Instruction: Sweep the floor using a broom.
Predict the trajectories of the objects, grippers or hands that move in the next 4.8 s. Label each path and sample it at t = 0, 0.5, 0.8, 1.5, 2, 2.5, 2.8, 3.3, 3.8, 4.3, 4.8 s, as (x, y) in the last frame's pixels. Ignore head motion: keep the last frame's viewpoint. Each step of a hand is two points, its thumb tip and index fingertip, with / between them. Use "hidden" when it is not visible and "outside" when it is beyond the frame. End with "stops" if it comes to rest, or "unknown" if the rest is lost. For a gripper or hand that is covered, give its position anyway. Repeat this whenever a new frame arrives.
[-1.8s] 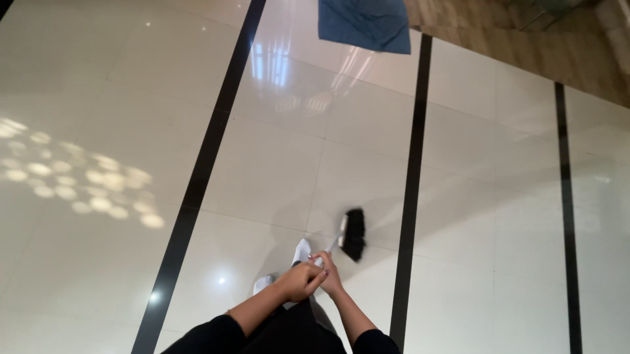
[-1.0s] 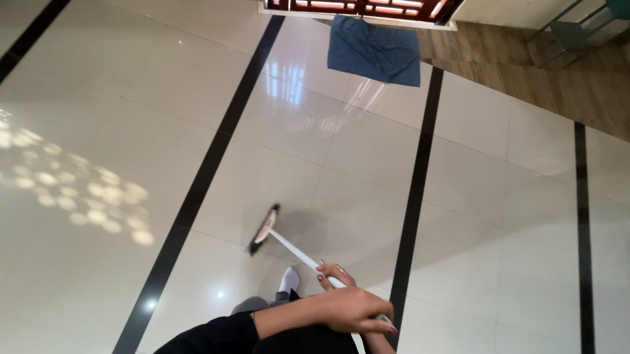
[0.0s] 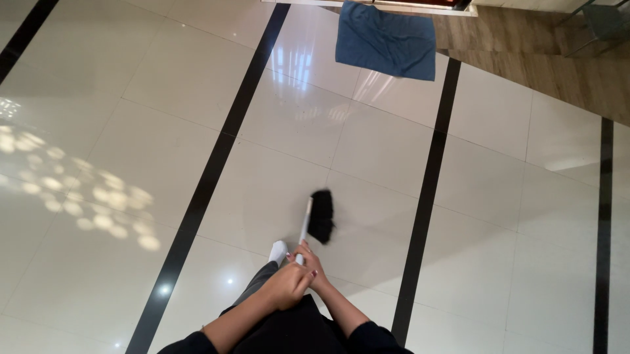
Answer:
white-handled broom with black bristles: (305, 228) (278, 221) (324, 229) (282, 194) (317, 168) (420, 175) (386, 153) (355, 117) (419, 95) (364, 99) (324, 41)
left hand: (314, 277)/(302, 290) (366, 290)/(339, 297) (371, 292)/(367, 296) (307, 242)/(295, 250) (407, 233)/(389, 232) (420, 197)/(403, 203) (411, 188)/(392, 197) (445, 145)/(409, 156) (465, 70)/(441, 99) (385, 107)/(372, 119) (397, 71)/(375, 79)
right hand: (288, 255)/(295, 258) (291, 252)/(295, 242) (327, 252)/(331, 243) (275, 220)/(279, 222) (327, 204)/(329, 196) (394, 195)/(397, 193) (372, 177)/(375, 178) (360, 145)/(360, 142) (401, 138)/(401, 133) (348, 127)/(350, 127) (330, 72)/(329, 70)

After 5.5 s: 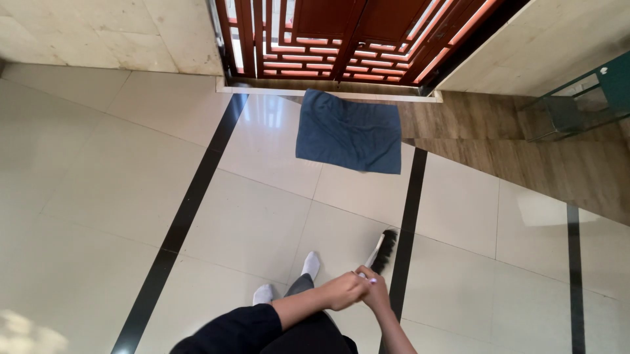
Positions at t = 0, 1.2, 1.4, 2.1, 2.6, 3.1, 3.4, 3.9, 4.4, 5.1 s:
white-handled broom with black bristles: (373, 262) (361, 214) (401, 213) (328, 205) (287, 176) (352, 155) (310, 154) (254, 102) (313, 59) (284, 49)
left hand: (371, 283)/(353, 301) (420, 258)/(414, 254) (453, 247)/(438, 252) (372, 230)/(361, 245) (389, 205)/(370, 206) (368, 163)/(363, 177) (332, 169)/(320, 186) (339, 114)/(320, 125) (362, 58)/(352, 78) (371, 28)/(358, 44)
right hand: (353, 280)/(355, 278) (376, 239)/(374, 234) (398, 225)/(397, 229) (325, 227)/(328, 227) (315, 211)/(316, 205) (349, 182)/(348, 179) (305, 176)/(308, 177) (272, 127)/(271, 119) (314, 89)/(317, 90) (304, 65)/(301, 60)

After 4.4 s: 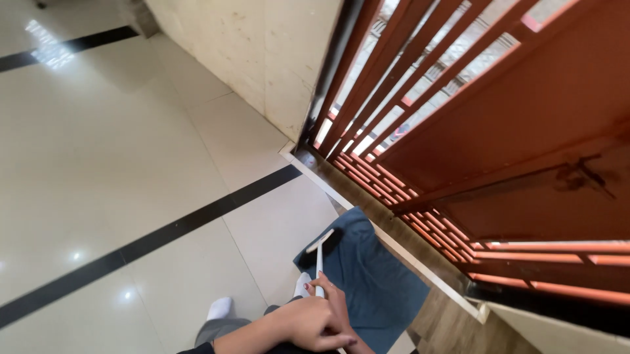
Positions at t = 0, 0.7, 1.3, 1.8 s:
white-handled broom with black bristles: (320, 265) (290, 243) (364, 231) (325, 204)
left hand: (346, 344)/(327, 341) (389, 309)/(369, 302) (382, 250)/(368, 270) (328, 204)/(320, 225)
right hand: (304, 285)/(309, 286) (302, 269)/(304, 261) (354, 251)/(355, 242) (317, 230)/(317, 225)

